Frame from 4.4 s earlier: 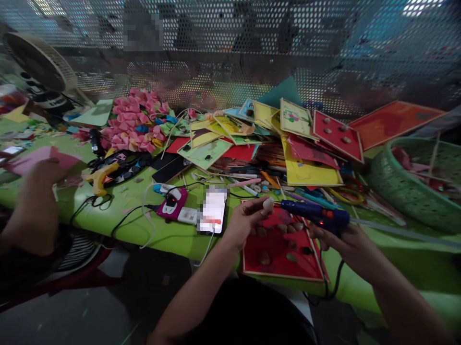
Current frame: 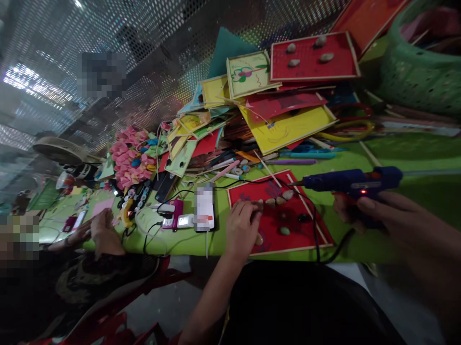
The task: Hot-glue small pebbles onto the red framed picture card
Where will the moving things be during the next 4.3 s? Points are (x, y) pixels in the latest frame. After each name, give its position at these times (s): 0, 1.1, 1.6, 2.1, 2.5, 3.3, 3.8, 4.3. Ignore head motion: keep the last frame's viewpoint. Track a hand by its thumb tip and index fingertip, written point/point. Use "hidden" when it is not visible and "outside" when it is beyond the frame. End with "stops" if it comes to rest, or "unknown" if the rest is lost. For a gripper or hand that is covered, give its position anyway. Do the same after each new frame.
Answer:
blue hot glue gun: hidden hidden hidden (320, 199) (286, 204) (284, 202) (286, 202) hidden
pale gray oval pebble: hidden (239, 218) (227, 213) (225, 214) (222, 219) (220, 220) stops
left hand: (257, 212)/(259, 212) (241, 221)/(244, 214) (233, 213)/(235, 205) (230, 215)/(237, 205) (227, 219)/(235, 208) stops

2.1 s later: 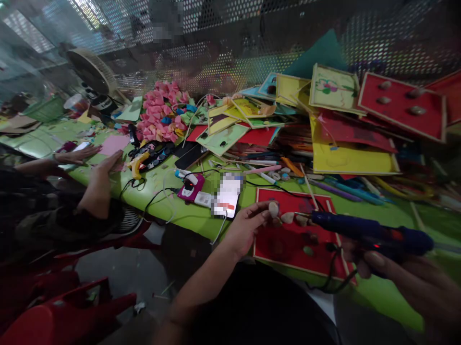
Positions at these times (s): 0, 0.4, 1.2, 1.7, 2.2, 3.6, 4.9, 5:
blue hot glue gun: (376, 235) (340, 225) (335, 222) (335, 224) hidden (335, 228) (339, 220) (340, 220)
left hand: (273, 211)/(274, 204) (268, 213)/(270, 207) stops
right hand: (361, 256)/(362, 263) (327, 242)/(330, 249) (321, 241)/(330, 249) (321, 241)/(332, 250) unknown

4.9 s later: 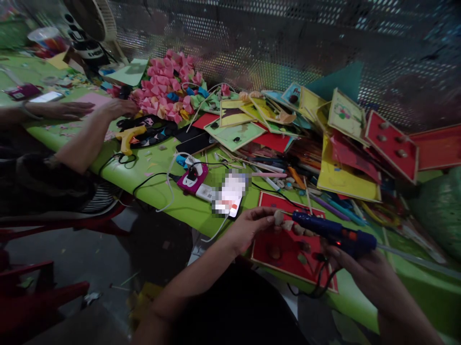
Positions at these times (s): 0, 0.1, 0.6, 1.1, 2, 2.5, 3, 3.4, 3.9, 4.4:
blue hot glue gun: (339, 235) (339, 235) (335, 235) (334, 240) (400, 246) (398, 250) (397, 249) (398, 249) stops
pale gray oval pebble: (279, 218) (278, 217) (278, 217) (277, 215) (274, 221) (272, 222) (271, 222) (270, 222) (270, 222) (274, 223)
left hand: (277, 218)/(278, 213) (277, 218)/(278, 213) (277, 219)/(278, 213) (277, 217)/(277, 212) (273, 224)/(275, 221) (266, 224)/(273, 223) (264, 223)/(270, 223) (263, 224)/(269, 225) (262, 224)/(269, 224) (262, 231)/(274, 224)
right hand: (324, 250)/(321, 253) (324, 252)/(320, 250) (323, 252)/(316, 250) (324, 255)/(321, 256) (391, 262)/(367, 256) stops

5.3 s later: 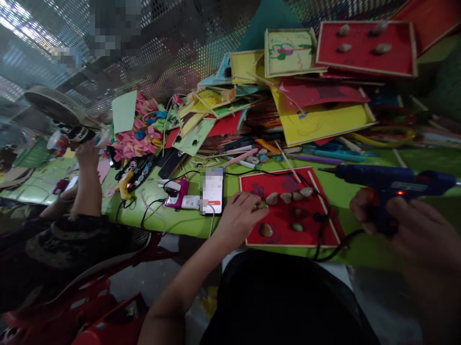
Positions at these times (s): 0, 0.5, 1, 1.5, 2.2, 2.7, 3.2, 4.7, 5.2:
blue hot glue gun: (393, 180) (396, 181) (394, 180) (397, 180) (403, 179) (426, 180) (446, 180) (412, 190) (412, 190)
left hand: (261, 214)/(268, 211) (258, 205)/(262, 206) (264, 212)/(267, 213) (244, 200)/(243, 198) (237, 228)/(236, 226) (238, 236)/(242, 235) (241, 240)/(248, 238) (240, 252)/(242, 255) (234, 257)/(234, 257)

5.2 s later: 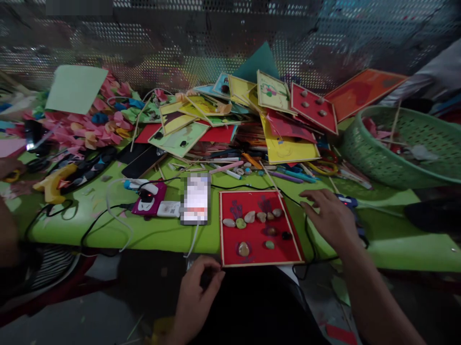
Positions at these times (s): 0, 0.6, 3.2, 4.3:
red framed picture card: (259, 227) (259, 227) (256, 248) (256, 240)
left hand: (219, 270)/(218, 270) (229, 256)/(242, 263) (231, 297)/(224, 271) (224, 246)/(249, 250)
right hand: (304, 202)/(300, 197) (295, 203)/(286, 197) (315, 283)/(303, 276) (327, 275)/(303, 253)

